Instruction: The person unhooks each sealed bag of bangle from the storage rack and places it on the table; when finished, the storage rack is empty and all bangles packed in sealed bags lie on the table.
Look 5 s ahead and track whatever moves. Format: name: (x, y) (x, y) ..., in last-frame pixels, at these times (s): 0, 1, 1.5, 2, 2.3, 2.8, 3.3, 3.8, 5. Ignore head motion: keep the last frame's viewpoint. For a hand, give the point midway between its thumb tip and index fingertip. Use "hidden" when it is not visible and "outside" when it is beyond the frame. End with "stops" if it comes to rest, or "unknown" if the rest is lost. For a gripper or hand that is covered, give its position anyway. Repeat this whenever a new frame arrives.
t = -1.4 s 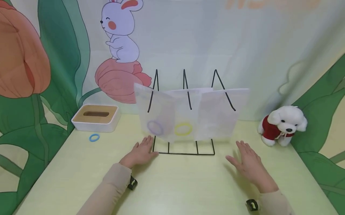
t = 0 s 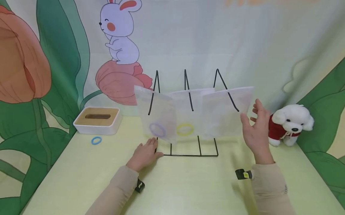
sealed bag with white bangle: (225, 113) (226, 116) (228, 117) (233, 123) (235, 124) (238, 129) (242, 138) (245, 143) hidden
right hand: (243, 106) (247, 103) (247, 104) (248, 102) (250, 102) (253, 107) (258, 114) (266, 120) unknown

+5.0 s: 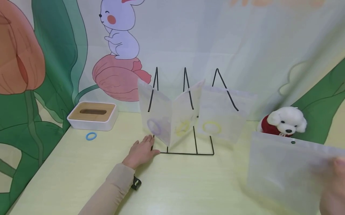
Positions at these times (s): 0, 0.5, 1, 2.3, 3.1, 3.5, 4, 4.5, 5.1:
sealed bag with white bangle: hidden (283, 178) (277, 176) (259, 184) (258, 185) (263, 186) (267, 186) (267, 185) (260, 185)

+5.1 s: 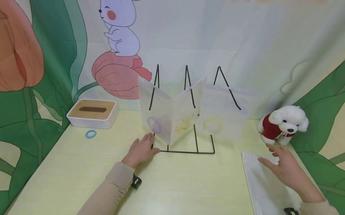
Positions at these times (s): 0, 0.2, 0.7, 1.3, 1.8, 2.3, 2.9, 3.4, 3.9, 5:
sealed bag with yellow-green bangle: (225, 113) (225, 113) (225, 113) (225, 113) (225, 115) (225, 115) (225, 116) (228, 120) (232, 125) (239, 136)
right hand: (255, 148) (251, 137) (248, 118) (248, 102) (246, 104) (244, 104) (245, 105) (247, 104) (251, 106) (259, 115)

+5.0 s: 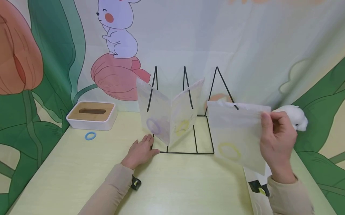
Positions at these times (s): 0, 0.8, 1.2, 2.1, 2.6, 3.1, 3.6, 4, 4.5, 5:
sealed bag with yellow-green bangle: (238, 136) (243, 146) (242, 160) (239, 165) (237, 167) (233, 170) (228, 175) (226, 178) stops
right hand: (256, 115) (267, 126) (266, 137) (259, 140) (253, 136) (242, 139) (237, 143) (231, 148) (231, 155) (230, 157)

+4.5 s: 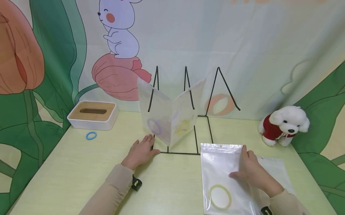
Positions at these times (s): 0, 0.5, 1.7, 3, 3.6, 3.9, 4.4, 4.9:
right hand: (232, 156) (231, 158) (209, 131) (200, 97) (198, 96) (199, 97) (204, 99) (207, 101)

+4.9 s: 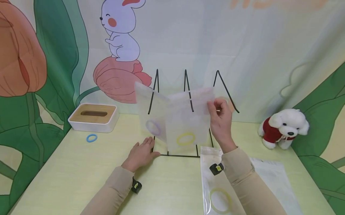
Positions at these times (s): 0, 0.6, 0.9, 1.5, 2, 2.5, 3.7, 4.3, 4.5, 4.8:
sealed bag with yellow bangle: (189, 121) (192, 123) (191, 124) (194, 125) (195, 129) (196, 133) (197, 142) (186, 163) (186, 159) (187, 158)
right hand: (207, 104) (209, 107) (209, 107) (210, 108) (212, 110) (213, 112) (220, 123) (208, 139) (207, 137) (206, 134)

